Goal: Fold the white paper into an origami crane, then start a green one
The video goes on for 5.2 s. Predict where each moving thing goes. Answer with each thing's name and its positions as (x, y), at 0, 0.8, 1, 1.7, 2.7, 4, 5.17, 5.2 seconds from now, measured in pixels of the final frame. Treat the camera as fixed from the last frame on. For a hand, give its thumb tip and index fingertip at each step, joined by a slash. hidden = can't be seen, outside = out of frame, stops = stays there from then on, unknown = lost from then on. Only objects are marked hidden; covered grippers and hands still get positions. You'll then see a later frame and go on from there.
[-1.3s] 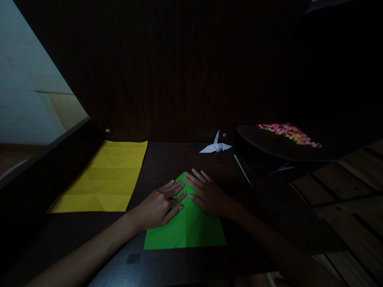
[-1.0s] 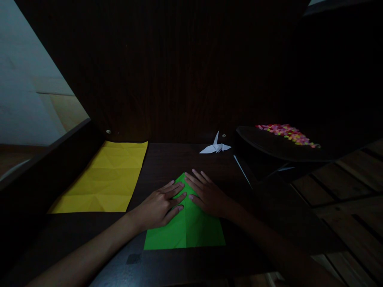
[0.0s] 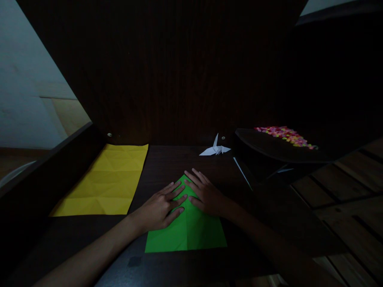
left hand: (182, 211)/(191, 199) (182, 212)/(191, 199) (183, 212)/(191, 198) (184, 213)/(191, 190) (181, 202)/(183, 187) (181, 204)/(185, 187) (191, 228)/(186, 201) (191, 229)/(186, 201)

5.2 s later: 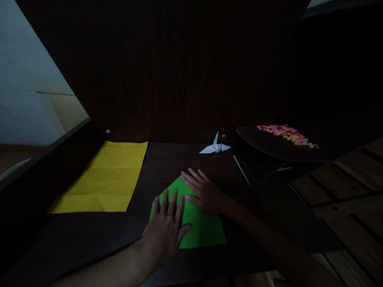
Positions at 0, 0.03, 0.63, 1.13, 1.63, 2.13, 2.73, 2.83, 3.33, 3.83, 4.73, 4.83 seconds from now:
left hand: (190, 225)/(185, 199) (190, 226)/(185, 199) (191, 212)/(181, 192) (175, 191)/(178, 189) (172, 190)/(176, 183) (172, 192)/(176, 178) (172, 184)/(174, 178) (171, 180)/(174, 177) (172, 175)/(173, 170) (173, 190)/(173, 169) (169, 213)/(177, 184) (172, 205)/(177, 183)

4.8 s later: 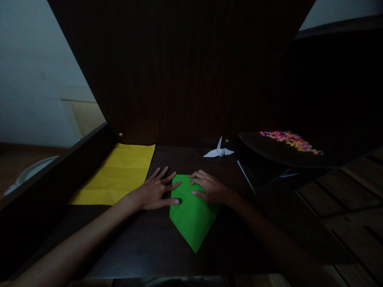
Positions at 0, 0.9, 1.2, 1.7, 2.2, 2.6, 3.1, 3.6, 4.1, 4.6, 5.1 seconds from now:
left hand: (177, 204)/(181, 184) (173, 220)/(185, 186) unknown
right hand: (192, 193)/(188, 185) (191, 192)/(189, 186) (192, 190)/(189, 185) (196, 183)/(192, 177) (199, 179)/(198, 176) (200, 177)/(199, 176) (204, 174)/(202, 176) stops

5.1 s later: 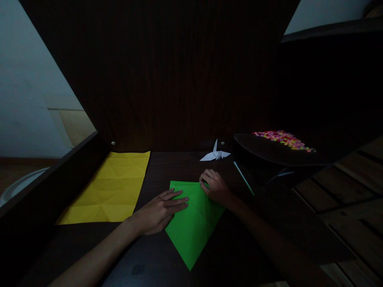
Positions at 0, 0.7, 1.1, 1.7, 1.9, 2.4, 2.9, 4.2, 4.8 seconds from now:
left hand: (172, 214)/(191, 206) (175, 215)/(191, 206) (177, 215)/(191, 206) (177, 215)/(191, 205) (179, 216)/(191, 205) (177, 212)/(186, 199) (177, 212)/(185, 194) (184, 216)/(191, 196) (184, 213)/(186, 192)
right hand: (201, 181)/(201, 184) (201, 181)/(201, 184) (196, 184)/(199, 184) (199, 184)/(198, 185) (199, 184)/(199, 186) (199, 184)/(199, 186) (197, 187)/(200, 187) (192, 189)/(192, 188) (188, 197)/(185, 189)

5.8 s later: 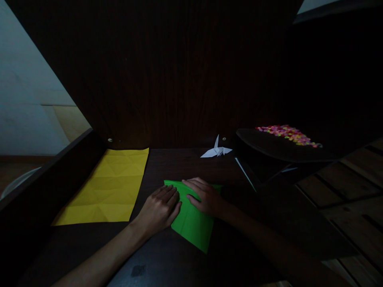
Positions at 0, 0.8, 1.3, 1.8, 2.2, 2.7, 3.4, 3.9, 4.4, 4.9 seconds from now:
left hand: (181, 204)/(182, 195) (180, 204)/(184, 187) (180, 204)/(184, 189) (180, 205)/(185, 191) (180, 204)/(184, 191) (180, 204)/(184, 191) (180, 204)/(184, 189) stops
right hand: (188, 196)/(179, 183) (191, 191)/(182, 187) (193, 193)/(182, 188) stops

